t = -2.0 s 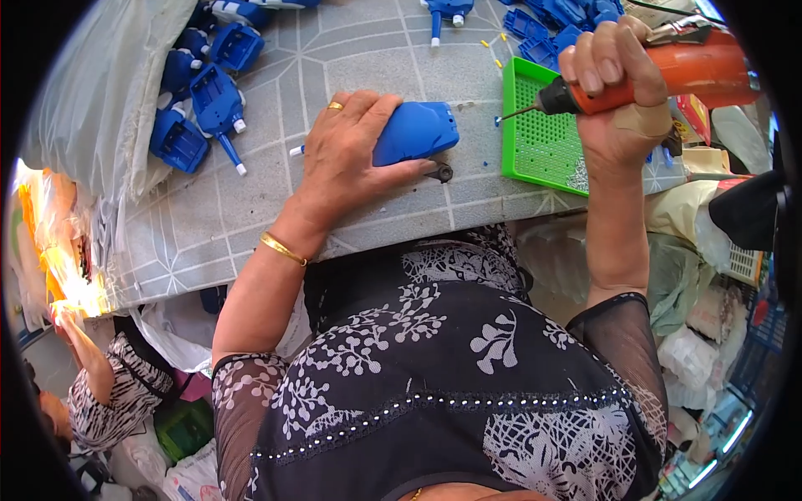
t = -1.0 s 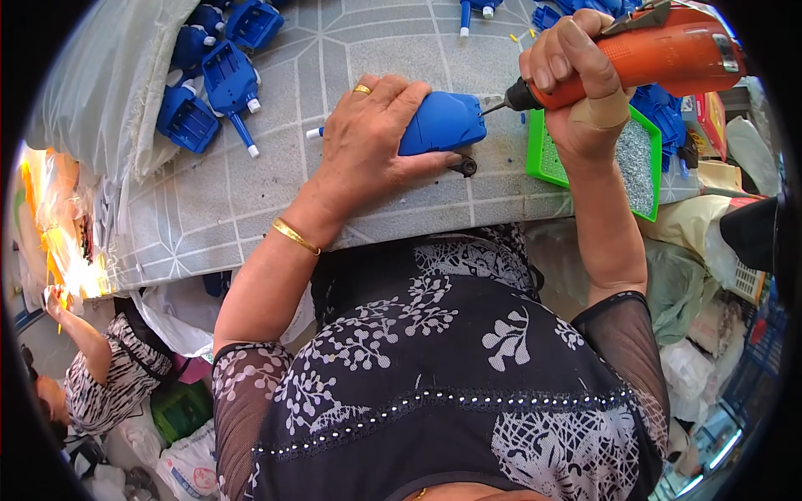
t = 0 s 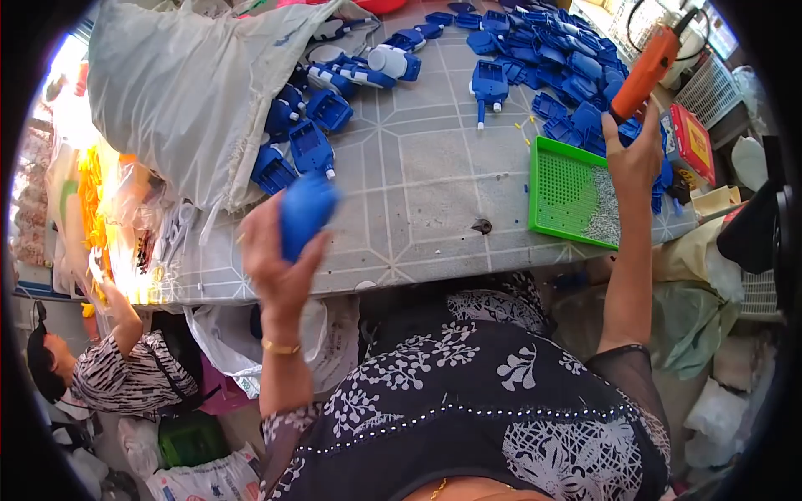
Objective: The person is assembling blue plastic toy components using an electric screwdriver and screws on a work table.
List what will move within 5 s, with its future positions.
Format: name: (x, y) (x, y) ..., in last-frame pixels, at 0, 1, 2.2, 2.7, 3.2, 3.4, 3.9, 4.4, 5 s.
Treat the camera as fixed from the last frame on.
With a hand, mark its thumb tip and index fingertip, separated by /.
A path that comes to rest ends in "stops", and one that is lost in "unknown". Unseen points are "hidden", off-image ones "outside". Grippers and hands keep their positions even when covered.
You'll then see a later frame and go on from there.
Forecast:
orange electric screwdriver: (644, 75) (612, 62) stops
blue toy body with white-tipped barrel: (489, 83) (439, 182) (428, 185) (421, 183) (426, 187) stops
blue plastic battery cover: hidden hidden (421, 155) (447, 143) (458, 175) stops
left hand: (318, 232)/(281, 195) (310, 263)/(272, 228) (419, 167)/(418, 171) (451, 206)/(415, 153) (443, 208)/(427, 160) (445, 209)/(430, 161) (452, 207)/(431, 160) stops
right hand: (611, 113)/(642, 93) (471, 193)/(455, 179) (423, 152)/(411, 121) (462, 165)/(439, 122) (477, 190)/(445, 159) (474, 194)/(444, 165) (479, 188)/(450, 160) stops

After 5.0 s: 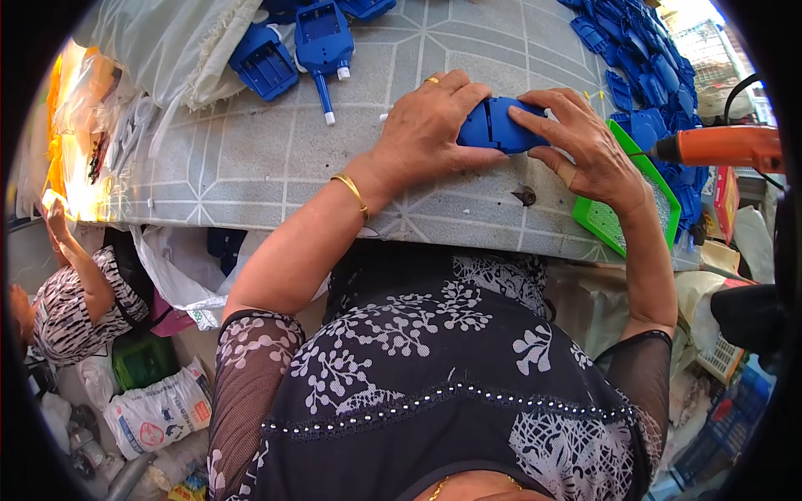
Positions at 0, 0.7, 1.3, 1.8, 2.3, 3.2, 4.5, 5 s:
orange electric screwdriver: (721, 147) (721, 147) (741, 157) (735, 213) (731, 223) (718, 152) (717, 139) hidden
blue toy body with white-tipped barrel: (476, 125) (483, 126) (482, 122) (485, 122) (488, 124) (488, 128) (490, 127) (186, 173)
blue plastic battery cover: (515, 125) (507, 130) (506, 123) (508, 125) (511, 126) (512, 129) (517, 130) (189, 145)
left hand: (495, 160)/(487, 96) (486, 160)/(487, 103) (481, 152)/(482, 96) (477, 148)/(485, 93) (485, 153)/(486, 97) (489, 155)/(489, 100) (503, 161)/(496, 102) (202, 179)/(166, 165)
right hand: (539, 152)/(515, 112) (729, 155)/(747, 163) (725, 121)/(727, 119) (697, 176)/(700, 173) (691, 183)/(692, 184) (699, 134)/(690, 121) (607, 79)/(609, 83) (651, 127)/(666, 123)

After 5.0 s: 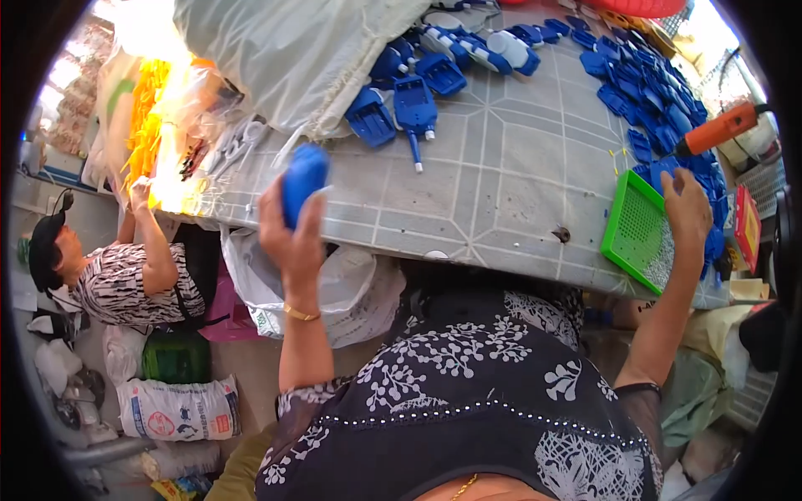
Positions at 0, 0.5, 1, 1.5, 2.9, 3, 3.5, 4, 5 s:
orange electric screwdriver: (719, 129) (719, 129) (719, 129) (719, 129) (719, 129) (719, 129) (719, 129) (719, 129) (706, 195)
blue toy body with white-tipped barrel: (303, 185) (283, 271) hidden hidden hidden hidden hidden hidden hidden
blue toy body with white-tipped barrel: (414, 105) (418, 114) (505, 173) (528, 192) (518, 182) (517, 182) (523, 183) stops
left hand: (315, 194)/(285, 176) (290, 270)/(281, 283) (327, 261)/(313, 262) (516, 219)/(519, 158) (528, 211)/(526, 157) (529, 212)/(525, 158) (534, 209)/(532, 161) (524, 212)/(526, 165) (524, 209)/(525, 162)
right hand: (666, 170)/(680, 165) (452, 125)/(429, 113) (532, 205)/(527, 187) (624, 153)/(620, 141) (558, 208)/(544, 170) (557, 208)/(544, 170) (558, 207)/(542, 174) (733, 168)/(752, 178) (695, 199)/(699, 199)

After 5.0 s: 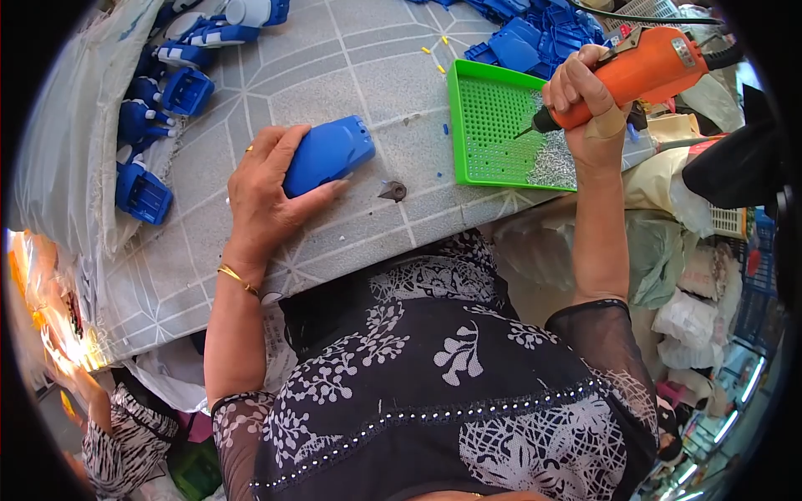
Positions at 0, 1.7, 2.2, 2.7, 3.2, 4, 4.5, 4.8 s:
orange electric screwdriver: (627, 78) (338, 35) (275, 72) outside outside stops
blue toy body with white-tipped barrel: (318, 158) (323, 160) (329, 162) (202, 189) (191, 347) hidden hidden hidden
blue toy body with white-tipped barrel: (186, 91) (186, 91) (186, 91) (186, 91) (186, 91) (228, 117) (337, 141) (322, 154)
blue plastic battery cover: (346, 144) (348, 147) (353, 149) (213, 163) hidden hidden hidden hidden
blue plastic battery cover: hidden hidden hidden hidden hidden hidden outside (366, 23)
left hand: (337, 185)/(310, 131) (345, 185)/(314, 131) (352, 186)/(317, 134) (237, 205)/(180, 180) (197, 343)/(178, 351) (246, 188)/(209, 133) (358, 168)/(326, 123) (349, 182)/(321, 117)
right hand: (573, 66)/(578, 63) (453, 21)/(453, 17) (378, 41)/(414, 51) outside (232, 90)/(233, 61) (272, 138)/(270, 121) (405, 3)/outside (374, 30)/(362, 20)

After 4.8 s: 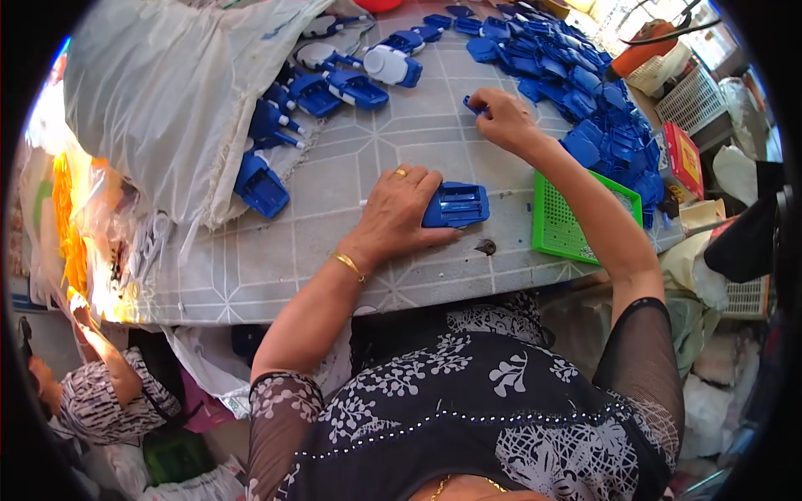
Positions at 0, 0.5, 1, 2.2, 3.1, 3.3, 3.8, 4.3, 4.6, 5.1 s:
orange electric screwdriver: (643, 49) (643, 49) (643, 49) (643, 49) (643, 49) (643, 49) (643, 49) (643, 49) (677, 162) (660, 171)
blue plastic battery cover: (476, 105) (431, 154) (452, 194) (467, 201) (473, 198) (476, 199) (467, 203) stops
left hand: (451, 233)/(440, 176) (407, 154)/(411, 143) (434, 186)/(434, 168) (451, 233)/(440, 179) (459, 229)/(445, 185) (459, 229)/(446, 184) (462, 241)/(445, 178) (461, 229)/(448, 182) (457, 232)/(446, 184) (452, 230)/(444, 180)
right hand: (482, 113)/(473, 101) (447, 174)/(442, 120) (473, 217)/(447, 175) (486, 225)/(468, 187) (557, 225)/(563, 206) (491, 216)/(478, 175) (478, 225)/(459, 188) (479, 217)/(457, 187) (672, 171)/(693, 162) (621, 158)/(629, 155)

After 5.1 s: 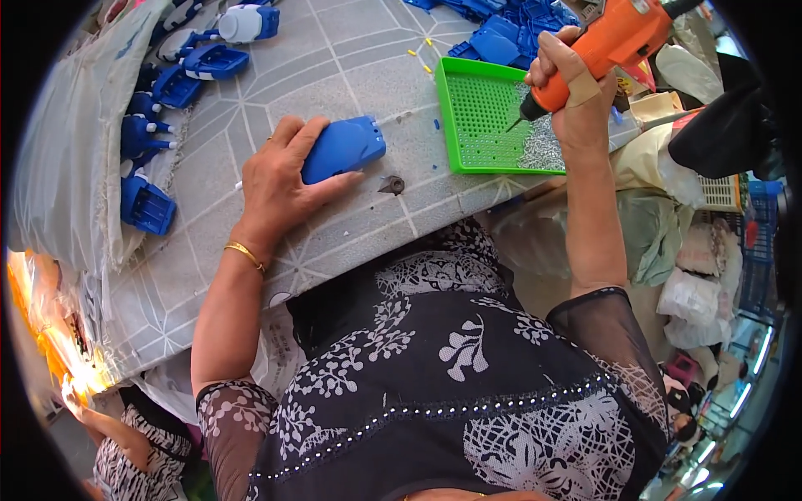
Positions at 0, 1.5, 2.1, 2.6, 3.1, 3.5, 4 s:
orange electric screwdriver: (599, 50) (527, 11) (514, 22) (515, 31) (481, 24) outside outside
blue toy body with white-tipped barrel: (330, 153) (336, 151) (338, 151) (338, 153) (334, 153) (179, 205) (197, 366)
blue plastic battery cover: (358, 142) (363, 139) (364, 140) (363, 142) (359, 143) (196, 172) hidden
left hand: (349, 178)/(323, 124) (358, 176)/(329, 124) (361, 178)/(333, 123) (362, 181)/(334, 126) (360, 181)/(335, 126) (215, 216)/(165, 185) (201, 362)/(189, 370)
right hand: (541, 41)/(552, 37) (475, 9)/(476, 7) (462, 25)/(454, 18) (419, 34)/(444, 47) (371, 56)/(398, 57) (464, 31)/(485, 27) (264, 19)/(275, 17)

